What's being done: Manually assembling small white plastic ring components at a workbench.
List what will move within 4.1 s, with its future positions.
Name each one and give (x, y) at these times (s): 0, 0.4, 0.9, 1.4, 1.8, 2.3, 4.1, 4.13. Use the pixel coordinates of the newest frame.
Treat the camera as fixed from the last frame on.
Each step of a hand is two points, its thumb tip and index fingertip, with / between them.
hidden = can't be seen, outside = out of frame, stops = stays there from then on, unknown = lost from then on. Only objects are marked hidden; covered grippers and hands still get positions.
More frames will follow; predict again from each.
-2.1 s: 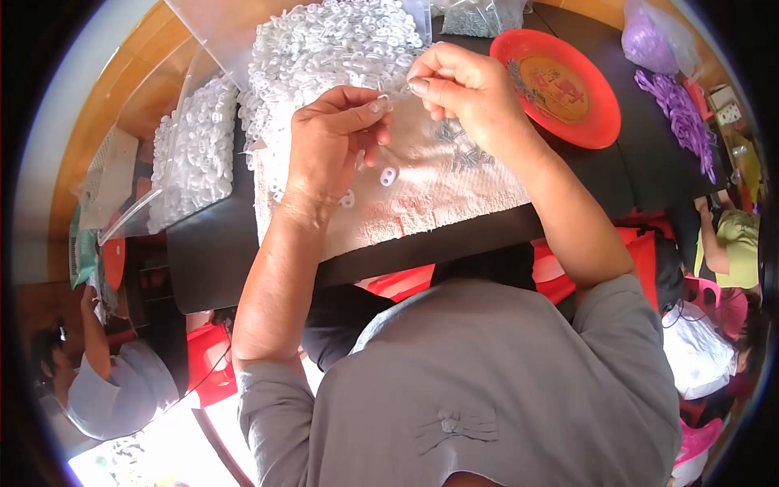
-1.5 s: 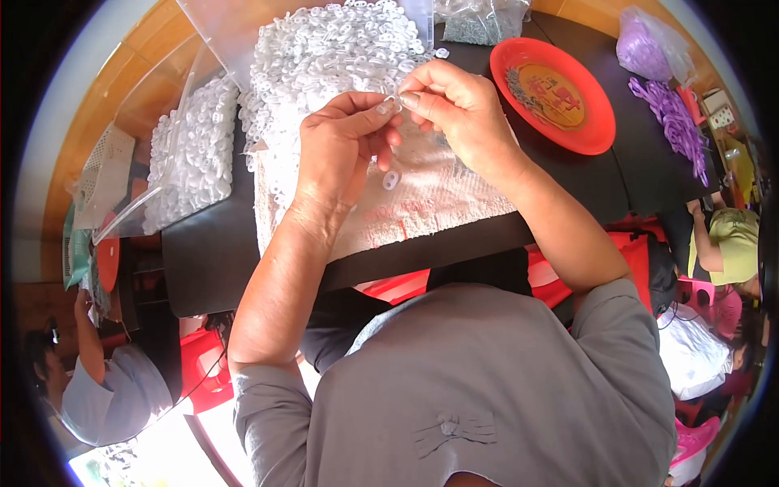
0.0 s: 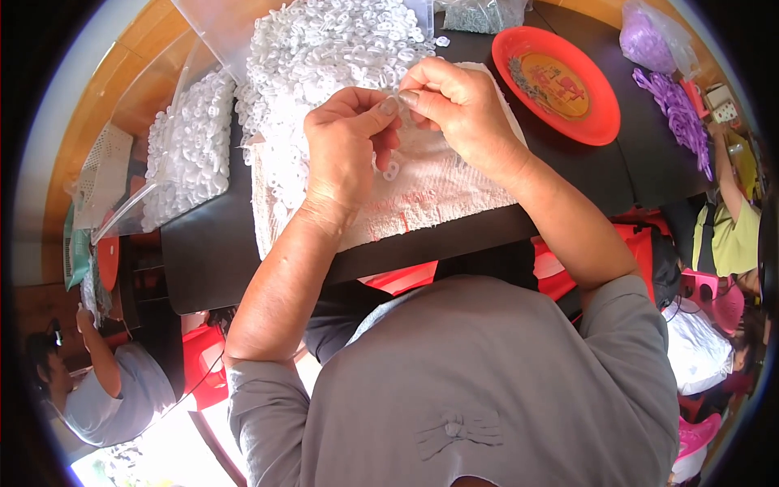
white two-hole plastic cap: (391, 170) (391, 170) hidden hidden hidden (419, 148) (414, 93) (413, 94)
left hand: (391, 103)/(394, 107) (386, 95)/(387, 100) (348, 77)/(352, 81) (361, 84)/(357, 88) (358, 81)/(357, 83) (362, 82)/(363, 86) (391, 98)/(394, 101) (392, 97)/(395, 101)
right hand: (411, 100)/(409, 99) (402, 98)/(398, 100) (392, 180)/(396, 165) (405, 177)/(404, 169) (415, 162)/(402, 158) (429, 140)/(428, 135) (418, 83)/(415, 91) (418, 83)/(415, 91)

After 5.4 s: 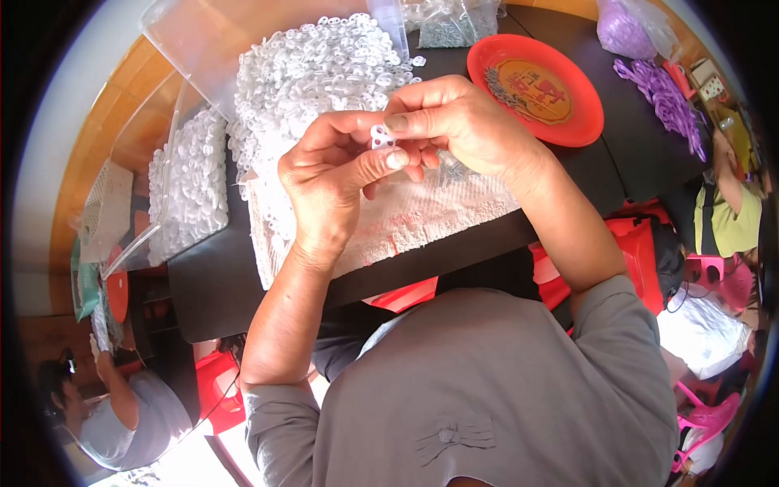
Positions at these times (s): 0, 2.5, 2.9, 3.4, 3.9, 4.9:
right hand: (390, 122)/(392, 142) (475, 142)/(475, 139) (467, 138)/(465, 133) (442, 144)/(438, 144) (429, 154)/(424, 153) (364, 125)/(354, 119)

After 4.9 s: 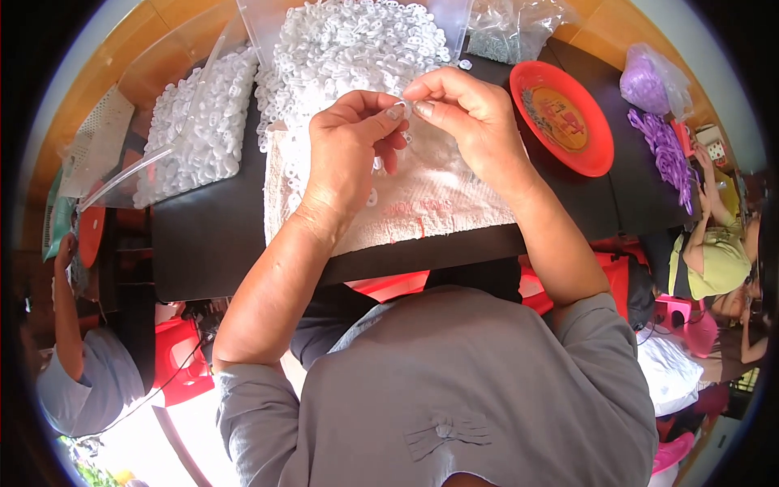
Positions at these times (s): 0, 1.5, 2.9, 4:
left hand: (396, 107)/(397, 106) (400, 116)/(401, 119) (341, 85)/(346, 88) (358, 95)/(361, 97)
right hand: (421, 106)/(413, 97) (419, 109)/(424, 113) (426, 159)/(433, 156) (425, 159)/(420, 158)

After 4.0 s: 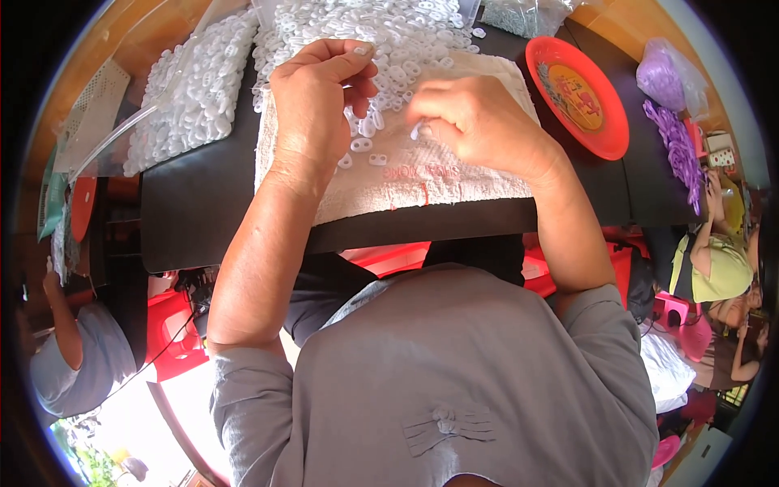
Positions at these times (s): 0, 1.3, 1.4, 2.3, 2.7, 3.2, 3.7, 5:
white plastic ring base: hidden hidden hidden hidden hidden hidden (410, 69) (424, 107)
white two-hole plastic cap: (416, 130) (440, 63) (439, 62) (429, 55) (433, 56) (432, 56) (419, 63) (425, 99)
left hand: (363, 51)/(366, 54) (394, 63)/(393, 67) (395, 64)/(395, 68) (401, 72)/(403, 79) (402, 66)/(405, 76) (401, 67)/(403, 75) (404, 67)/(407, 77) (444, 120)/(424, 99)
right hand: (432, 122)/(428, 122) (443, 64)/(435, 59) (441, 66)/(434, 60) (436, 65)/(429, 62) (441, 61)/(429, 45) (440, 60)/(428, 47) (431, 69)/(417, 58) (431, 95)/(437, 111)

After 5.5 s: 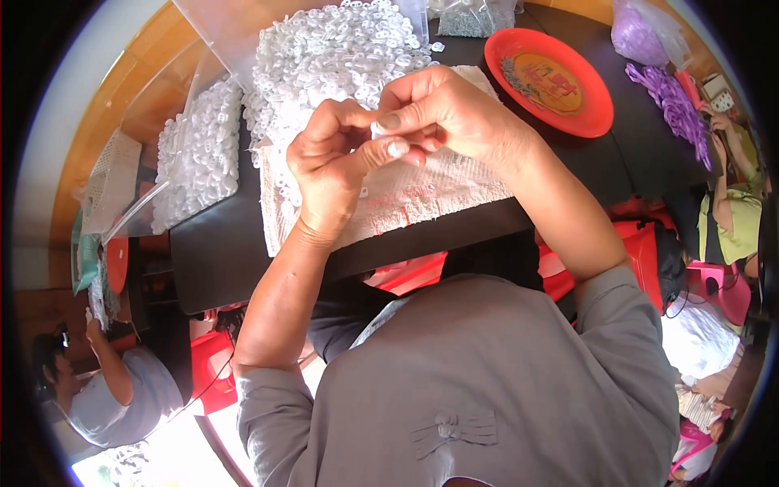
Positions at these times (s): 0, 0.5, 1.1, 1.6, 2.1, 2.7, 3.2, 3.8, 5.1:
white plastic ring base: (379, 133) hidden hidden hidden (398, 127) (234, 79) hidden hidden hidden
white two-hole plastic cap: (376, 127) (383, 167) hidden hidden hidden hidden hidden hidden hidden
white two-hole plastic cap: hidden hidden hidden (393, 116) (396, 120) (233, 75) hidden hidden hidden
white plastic ring base: (362, 192) (362, 192) (362, 192) (362, 192) (362, 192) (362, 192) (362, 192) hidden (418, 122)
left hand: (405, 146)/(384, 124) (330, 103)/(322, 89) (350, 106)/(349, 99) (387, 136)/(390, 107) (399, 139)/(392, 114) (241, 75)/(224, 73) (245, 148)/(239, 141) (354, 193)/(353, 188) (412, 122)/(417, 129)
right hand: (382, 122)/(393, 134) (388, 166)/(398, 159) (403, 171)/(399, 168) (398, 114)/(402, 123) (403, 112)/(410, 127) (416, 69)/(415, 90) (433, 66)/(440, 76) (470, 129)/(464, 124) (427, 132)/(421, 114)

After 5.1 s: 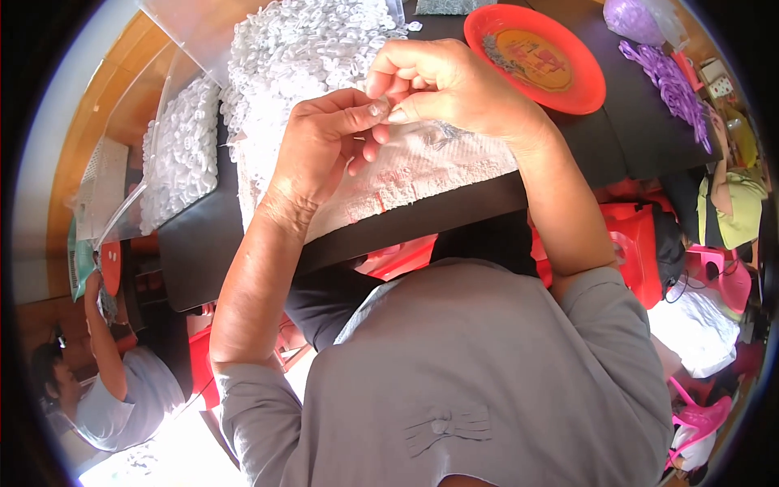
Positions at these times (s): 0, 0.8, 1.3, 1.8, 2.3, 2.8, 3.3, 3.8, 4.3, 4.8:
white plastic ring base: (385, 103) hidden hidden hidden hidden hidden hidden (350, 85) (351, 87) (354, 93)
small metal pins: hidden hidden hidden hidden hidden hidden hidden (369, 71) (362, 85) (361, 91)
left hand: (379, 104)/(386, 112) (297, 110)/(313, 108) (324, 161)/(320, 159) (328, 156)/(323, 151) (340, 154)/(335, 156) (340, 101)/(339, 97) (368, 100)/(358, 98) (348, 88)/(349, 89) (347, 90)/(350, 88) (353, 96)/(354, 93)
right hand: (395, 113)/(387, 95) (334, 109)/(329, 103) (294, 88)/(290, 85) (318, 106)/(308, 101) (339, 113)/(330, 102) (359, 90)/(365, 88) (372, 75)/(370, 77) (378, 73)/(377, 74) (374, 82)/(377, 83) (376, 88)/(374, 85)

